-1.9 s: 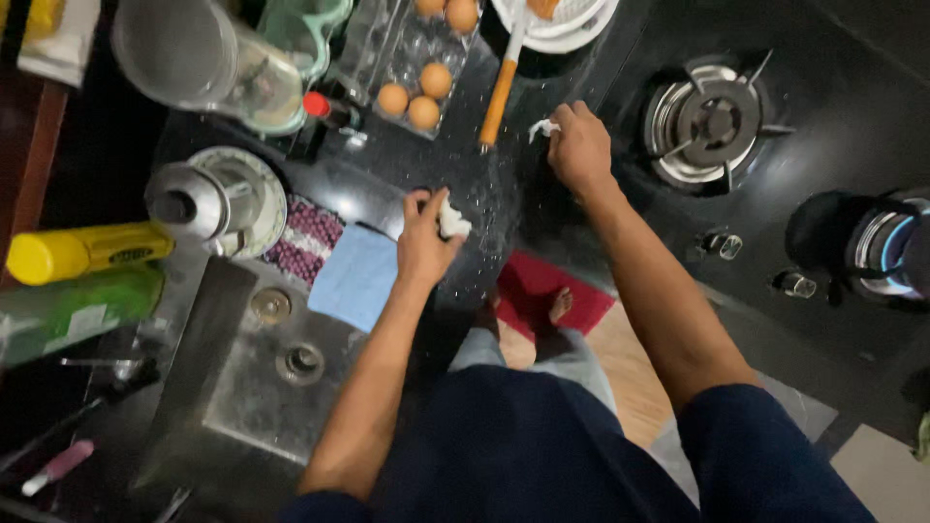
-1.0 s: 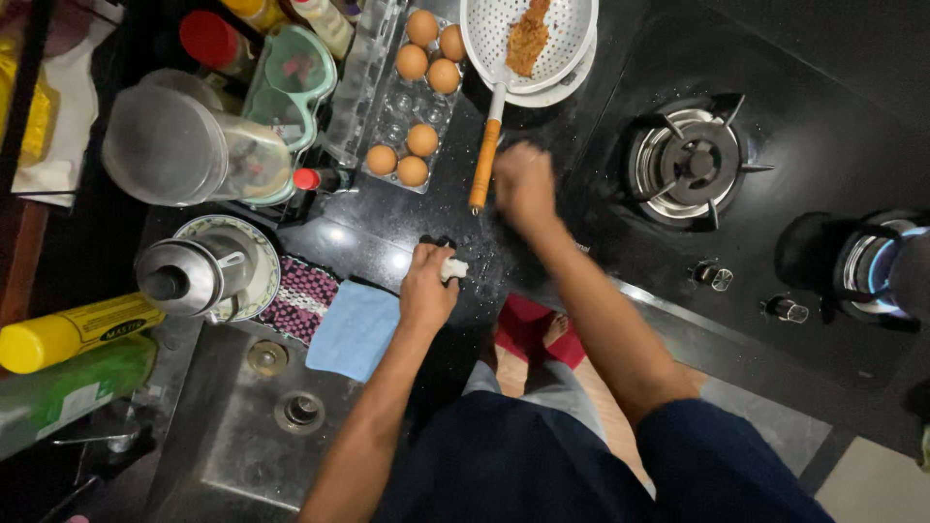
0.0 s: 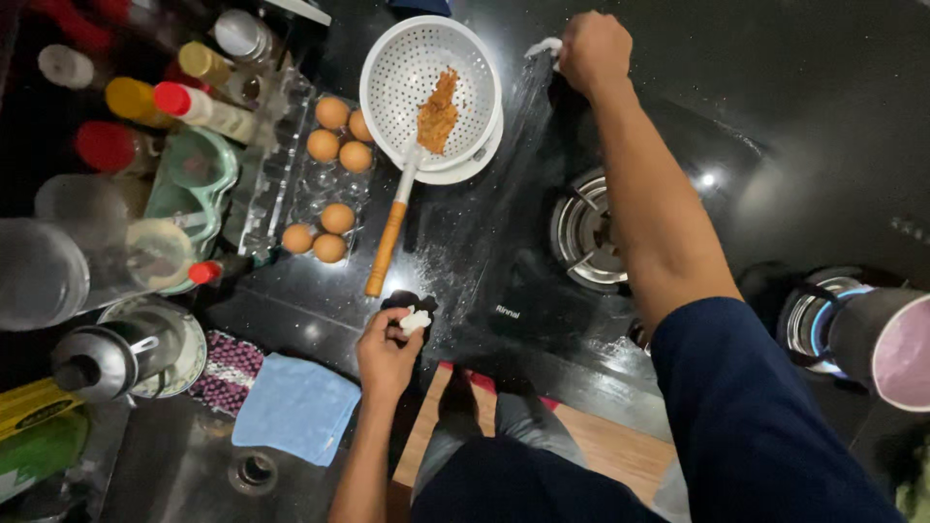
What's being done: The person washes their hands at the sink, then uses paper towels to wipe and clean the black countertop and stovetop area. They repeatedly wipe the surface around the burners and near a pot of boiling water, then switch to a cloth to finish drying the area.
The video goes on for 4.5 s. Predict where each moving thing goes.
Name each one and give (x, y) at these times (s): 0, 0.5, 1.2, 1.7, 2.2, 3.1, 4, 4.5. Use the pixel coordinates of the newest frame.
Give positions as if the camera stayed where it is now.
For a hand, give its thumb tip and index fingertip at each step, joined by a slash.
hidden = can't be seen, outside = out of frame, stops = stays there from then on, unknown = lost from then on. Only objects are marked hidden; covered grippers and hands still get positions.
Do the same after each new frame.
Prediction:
crumpled white paper towel: (545, 49) (529, 83) (543, 37) (685, 97) (666, 64) (493, 176) (419, 353) hidden
left hand: (420, 330)/(407, 314) (423, 329)/(409, 314) (425, 327)/(411, 311) (430, 328)/(419, 316) (425, 327)/(414, 314) (425, 321)/(410, 311) (415, 373)/(389, 356) (498, 373)/(458, 308)
right hand: (560, 48)/(567, 46) (535, 81)/(537, 78) (556, 27)/(560, 24) (685, 76)/(692, 69) (669, 60)/(677, 55) (493, 186)/(503, 189) (425, 362)/(419, 340) (628, 435)/(632, 411)

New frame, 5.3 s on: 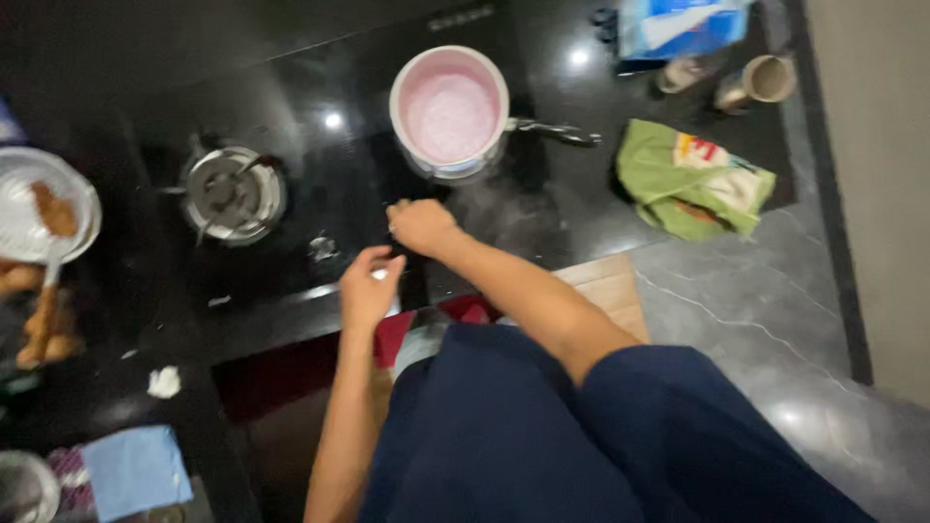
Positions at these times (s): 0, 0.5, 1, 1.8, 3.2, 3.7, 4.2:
white paper towel: hidden hidden hidden hidden (795, 34) (549, 259) (370, 189)
blue tissue pack: (683, 25) (683, 25) (683, 25) outside outside stops
silver stove knob: (398, 221) (420, 213) stops
left hand: (400, 260)/(386, 251) (370, 304)/(362, 296) (423, 299)/(417, 293) (680, 179)/(641, 156) (714, 53)/(705, 40) (542, 266)/(546, 253) (379, 367)/(381, 353)
right hand: (396, 229)/(400, 218) (407, 267)/(442, 271) (779, 33)/(788, 37) outside outside (560, 264)/(538, 252) (386, 189)/(375, 183)

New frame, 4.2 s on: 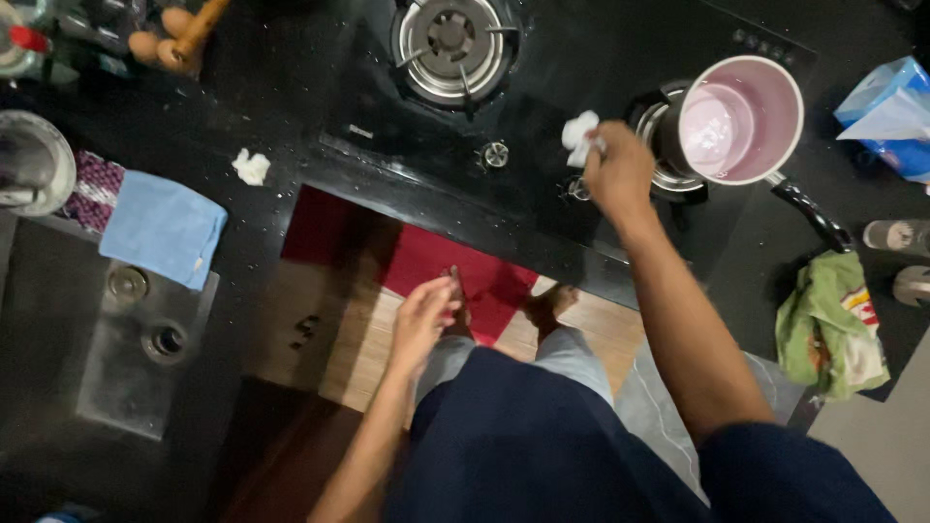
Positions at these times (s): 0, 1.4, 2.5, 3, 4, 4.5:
white paper towel: (581, 137) (271, 178) (466, 212) (569, 244) (759, 305) (748, 335)
left hand: (445, 293)/(450, 281) (326, 320)/(335, 312) (400, 304)/(403, 299) (556, 293)/(552, 284) (653, 331)/(656, 308) (739, 349)/(747, 330)
right hand: (595, 149)/(593, 135) (286, 209)/(277, 177) (476, 237)/(466, 218) (818, 258)/(807, 259) (775, 317)/(771, 300) (760, 346)/(758, 337)

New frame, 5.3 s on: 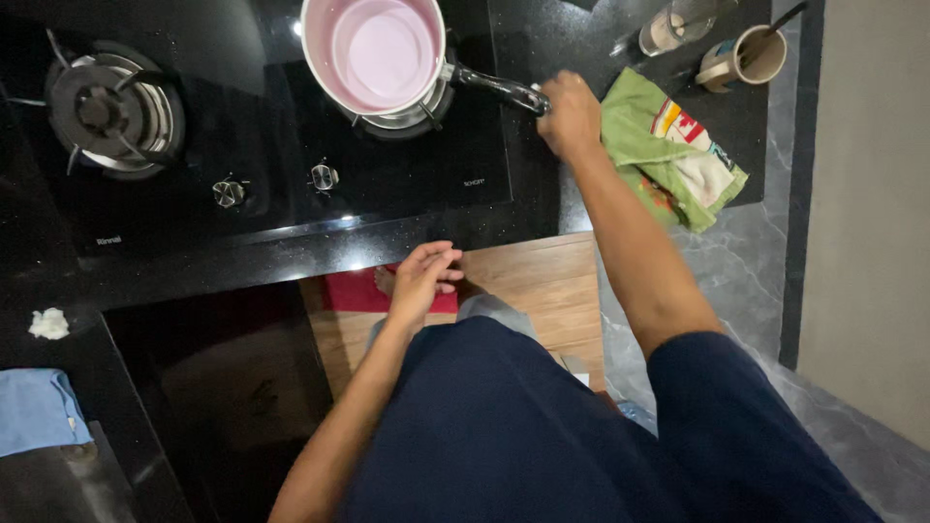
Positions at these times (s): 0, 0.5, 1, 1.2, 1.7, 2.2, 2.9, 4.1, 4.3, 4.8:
white paper towel: (536, 90) (519, 153) (522, 211) (535, 162) (367, 231) (239, 234) (142, 186) (51, 261) (32, 268) (49, 282)
left hand: (447, 257)/(449, 247) (425, 266)/(427, 259) (404, 270)/(408, 262) (396, 273)/(400, 266) (297, 290)/(310, 282) (144, 348)/(164, 338) (120, 355)/(141, 345) (99, 371)/(118, 358) (99, 368)/(118, 355) (93, 367)/(111, 355)
right hand: (551, 104)/(549, 96) (526, 160)/(525, 157) (529, 209)/(530, 207) (532, 173)/(534, 172) (374, 232)/(377, 229) (237, 234)/(240, 232) (148, 196)/(145, 197) (65, 263)/(62, 263) (49, 283)/(52, 281) (66, 282)/(54, 283)

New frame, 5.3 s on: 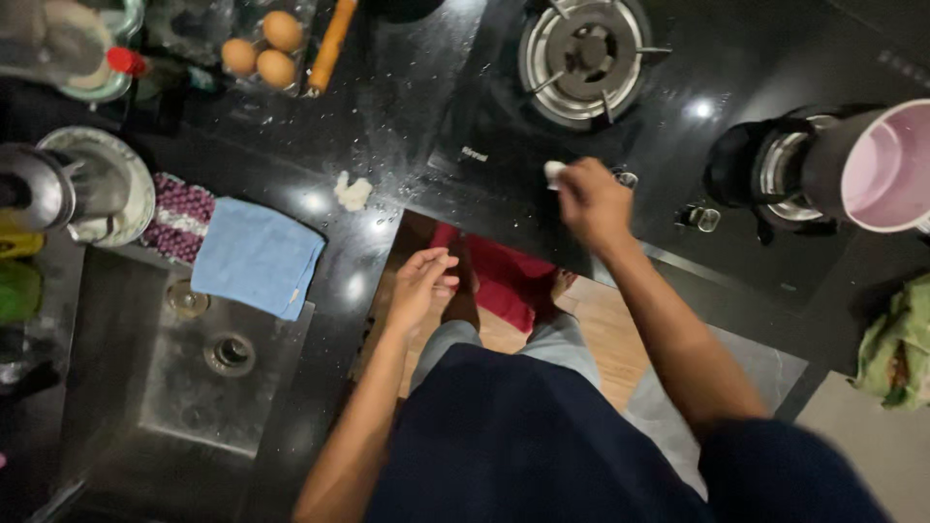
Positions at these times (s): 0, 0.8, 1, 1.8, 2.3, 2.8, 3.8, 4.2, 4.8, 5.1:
white paper towel: (554, 173) (646, 209) (698, 128) outside outside (439, 193) (355, 200) (350, 195) (321, 242) (336, 222)
left hand: (442, 259)/(446, 250) (478, 255)/(480, 247) (481, 253)/(483, 247) (486, 237)/(487, 230) (467, 242)/(470, 233) (436, 258)/(442, 249) (320, 344)/(331, 332) (318, 342)/(329, 330) (318, 338)/(328, 325) (316, 335)/(326, 322)
right hand: (568, 181)/(568, 176) (660, 199)/(664, 199) (698, 131)/(700, 131) outside outside (431, 189)/(435, 190) (348, 213)/(346, 199) (339, 208)/(336, 193) (313, 251)/(307, 242) (331, 237)/(321, 223)

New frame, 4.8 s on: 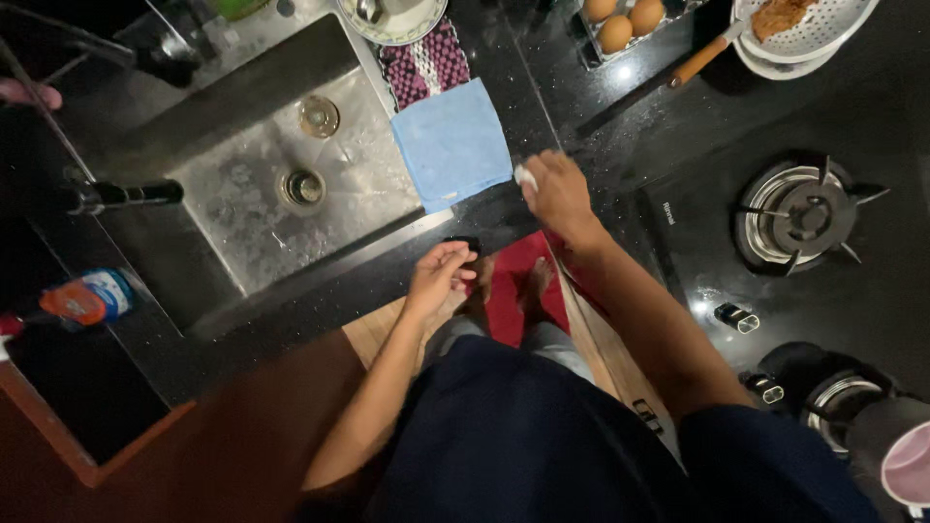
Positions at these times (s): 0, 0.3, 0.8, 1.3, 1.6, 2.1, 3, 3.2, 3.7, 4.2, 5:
white paper towel: (525, 176) (553, 170) (423, 84) (433, 73) stops
pink saucepan with black handle: (904, 462) (904, 462) (904, 462) (904, 462) (904, 462) (904, 462) (917, 439) (915, 430) (921, 440) (921, 440) hidden
left hand: (461, 251)/(465, 246) (459, 247)/(465, 242) (448, 225)/(452, 218) (475, 225)/(457, 186) (517, 203)/(469, 155) (600, 238)/(564, 198) (747, 492)/(744, 462) (732, 485)/(728, 454) (747, 472)/(744, 436) (729, 437)/(718, 394) (385, 56)/(364, 56)
right hand: (526, 180)/(531, 169) (554, 179)/(560, 163) (435, 95)/(425, 67) (525, 256)/(524, 217) (641, 402)/(647, 395) outside (887, 514)/outside (877, 509)/outside outside (722, 483)/(711, 472) (596, 321)/(593, 302)

